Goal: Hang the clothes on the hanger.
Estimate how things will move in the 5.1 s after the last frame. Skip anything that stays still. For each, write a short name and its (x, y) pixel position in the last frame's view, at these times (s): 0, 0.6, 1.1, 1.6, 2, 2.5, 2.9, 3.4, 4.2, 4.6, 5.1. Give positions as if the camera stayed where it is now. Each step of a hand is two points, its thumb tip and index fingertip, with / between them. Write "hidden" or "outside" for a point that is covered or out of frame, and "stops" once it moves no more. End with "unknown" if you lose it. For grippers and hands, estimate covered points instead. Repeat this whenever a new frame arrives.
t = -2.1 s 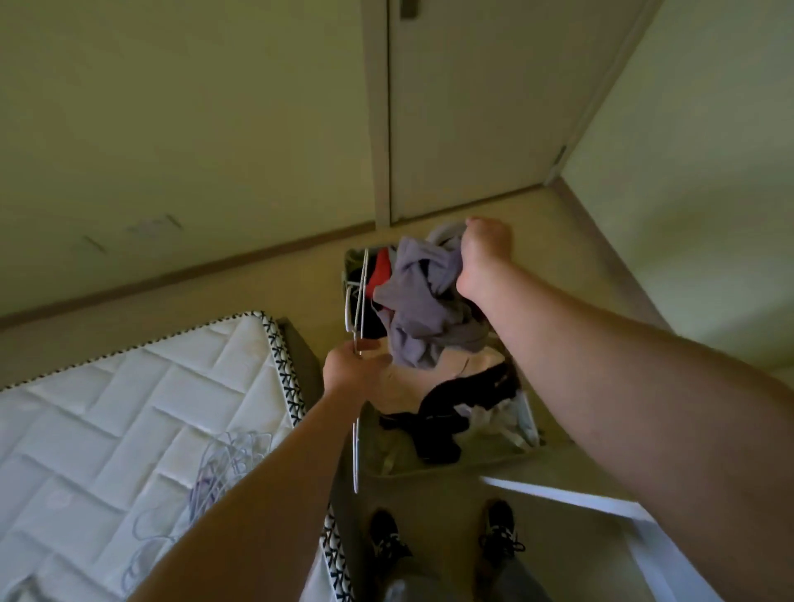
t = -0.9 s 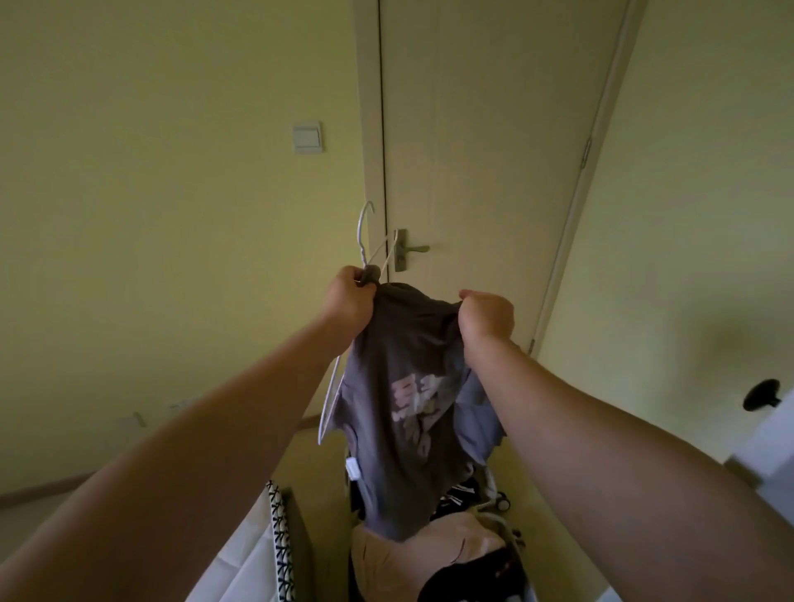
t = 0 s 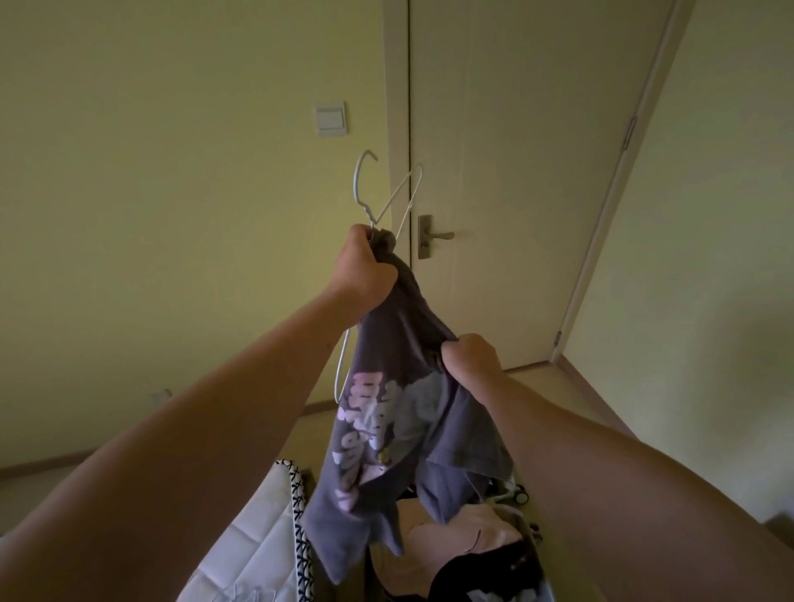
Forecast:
gray printed T-shirt: (403, 410) (411, 420) (410, 442) (404, 454) (388, 452) (437, 469) (428, 453) (421, 463) (393, 441) (389, 441) (387, 452)
white wire hanger: (372, 267) (339, 336) (352, 392) (373, 338) (391, 323) (403, 350) (453, 293) (460, 267) (396, 256) (373, 250) (356, 272)
left hand: (388, 270)/(379, 241) (362, 298)/(347, 298) (379, 382)/(377, 373) (403, 333)/(394, 317) (378, 343)/(377, 328) (387, 351)/(395, 317) (396, 362)/(406, 345) (336, 413)/(358, 405) (295, 365)/(318, 354) (289, 368)/(305, 372) (290, 368)/(300, 370)
right hand: (450, 350)/(450, 352) (427, 339)/(422, 335) (456, 311)/(449, 302) (424, 347)/(417, 326) (415, 325)/(418, 324) (419, 326)/(431, 340) (466, 296)/(461, 320) (473, 282)/(449, 302) (415, 287)/(404, 309) (399, 285)/(391, 309) (386, 300)/(381, 326)

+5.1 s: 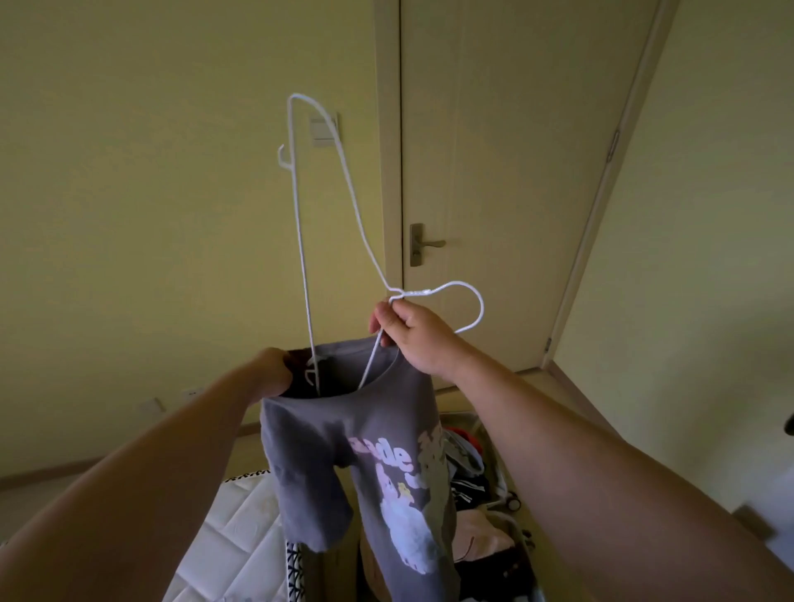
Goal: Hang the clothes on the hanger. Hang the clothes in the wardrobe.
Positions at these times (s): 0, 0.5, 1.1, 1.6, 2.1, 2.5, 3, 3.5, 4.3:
gray printed T-shirt: (378, 457) (369, 426) (363, 425) (388, 445) (369, 442) (357, 436) (352, 484) outside hidden
white wire hanger: (347, 279) (393, 332) (389, 329) (354, 300) (371, 320) (361, 310) (355, 353) (360, 415) hidden
left hand: (282, 375)/(292, 377) (258, 335)/(281, 327) (312, 322)/(345, 312) (311, 301)/(309, 300) (327, 309)/(343, 310) (317, 310)/(326, 310) (323, 332)/(324, 339) (294, 378)/(332, 354) outside
right hand: (377, 306)/(372, 332) (429, 337)/(421, 338) (411, 327)/(405, 318) (416, 308)/(442, 308) (407, 316)/(416, 326) (407, 308)/(410, 313) (410, 348)/(410, 349) (438, 414)/(434, 406) outside

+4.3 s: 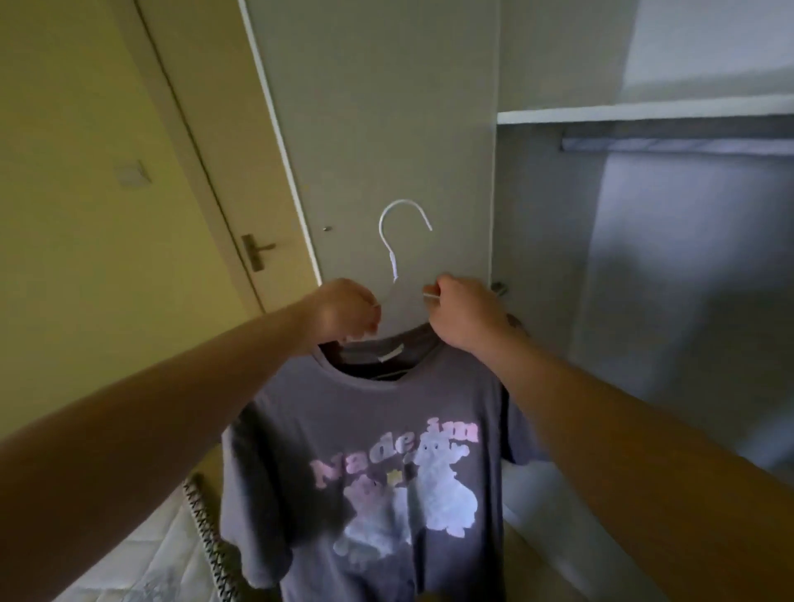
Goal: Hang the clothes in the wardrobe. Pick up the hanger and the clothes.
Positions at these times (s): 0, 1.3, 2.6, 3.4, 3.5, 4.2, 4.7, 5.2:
gray printed T-shirt: (385, 478) outside outside outside outside hidden hidden hidden
white wire hanger: (396, 304) outside outside outside outside hidden hidden hidden
left hand: (366, 317)/(374, 324) outside outside (779, 293)/(782, 300) (701, 304)/(707, 311) (223, 414)/(222, 431) outside outside
right hand: (429, 298)/(438, 295) outside outside outside (779, 297)/(772, 319) (252, 403)/(267, 414) (166, 526)/(156, 528) outside

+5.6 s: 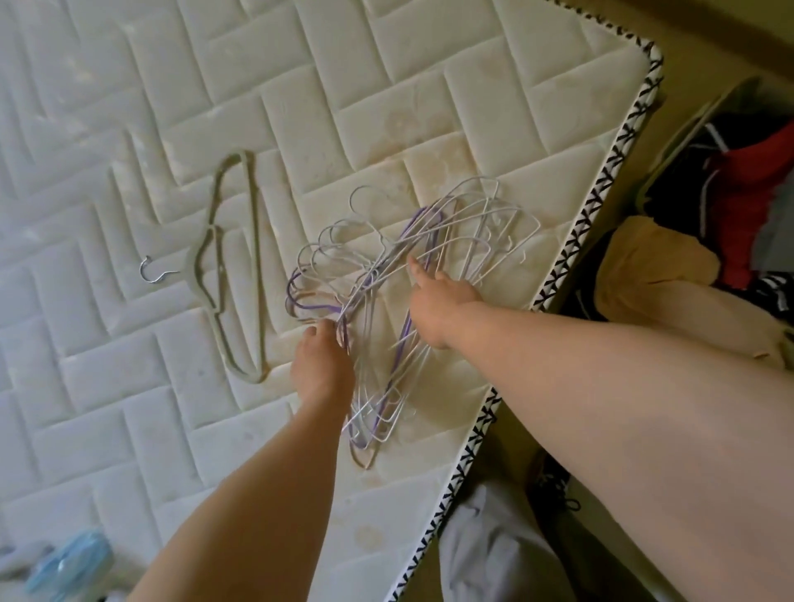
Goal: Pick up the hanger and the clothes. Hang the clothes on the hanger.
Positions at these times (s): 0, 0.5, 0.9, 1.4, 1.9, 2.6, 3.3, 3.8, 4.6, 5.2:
pink cat-print T-shirt: (676, 298) (676, 298) (676, 298) (676, 298) (712, 302) outside hidden hidden hidden hidden
white wire hanger: (376, 310) (488, 256) outside (775, 270) outside outside hidden hidden hidden hidden
left hand: (325, 345)/(333, 336) (408, 298)/(413, 298) (739, 260)/(731, 269) (701, 287)/(698, 313) (716, 293)/(709, 318) outside unknown
right hand: (444, 313)/(417, 288) (537, 322)/(522, 280) (747, 356)/(753, 337) (722, 395)/(740, 369) (769, 362)/(772, 350) outside unknown

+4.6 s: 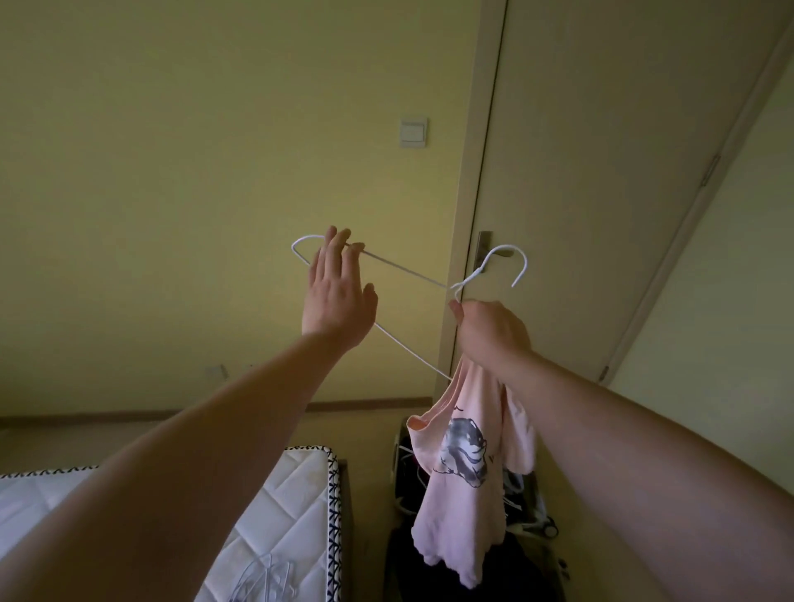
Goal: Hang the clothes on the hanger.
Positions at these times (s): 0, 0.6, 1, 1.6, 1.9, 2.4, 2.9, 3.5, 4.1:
pink cat-print T-shirt: (469, 459) (462, 439) (454, 421) (450, 404) (441, 410) (408, 409) (383, 403) (413, 432) (440, 458)
white wire hanger: (428, 323) (458, 242) (508, 230) (478, 225) (428, 287) (449, 332) (436, 341) (460, 352) (488, 388)
left hand: (363, 289)/(358, 250) (449, 394)/(427, 389) (408, 357)/(400, 345) (388, 337)/(402, 326) (387, 318)/(390, 310) (365, 322)/(368, 314) (331, 314)/(325, 315) (353, 338)/(356, 332) (336, 363)/(361, 353)
right hand: (458, 297)/(466, 316) (493, 258)/(484, 290) (529, 252)/(504, 279) (500, 254)/(486, 284) (470, 291)/(475, 319) (499, 335)/(493, 336) (475, 349)/(470, 357) (499, 359)/(495, 357) (538, 403)/(527, 397)

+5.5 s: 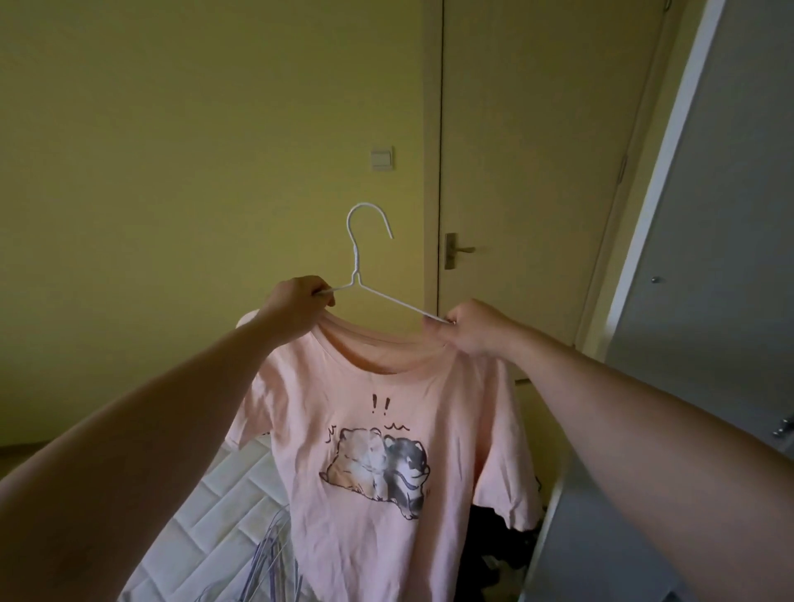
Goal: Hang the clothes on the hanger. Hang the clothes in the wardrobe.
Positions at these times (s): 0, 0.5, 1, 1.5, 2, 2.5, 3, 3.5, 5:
pink cat-print T-shirt: (385, 459) (393, 425) (389, 419) (423, 406) (430, 408) (421, 400) (439, 402) (601, 506) hidden
white wire hanger: (357, 304) (364, 308) (382, 311) (414, 287) (415, 281) (417, 284) (427, 266) (649, 319) hidden
left hand: (320, 294)/(330, 307) (327, 295)/(329, 309) (347, 305)/(353, 314) (282, 335)/(294, 324) (378, 287)/(369, 295) (366, 271)/(361, 283) (376, 265)/(399, 251) (595, 302)/(614, 318) unknown
right hand: (419, 319)/(457, 335) (431, 298)/(457, 312) (415, 307)/(428, 310) (471, 288)/(456, 273) (461, 280)/(456, 271) (477, 294)/(464, 295) (486, 281)/(473, 264) (733, 347)/(726, 331) unknown

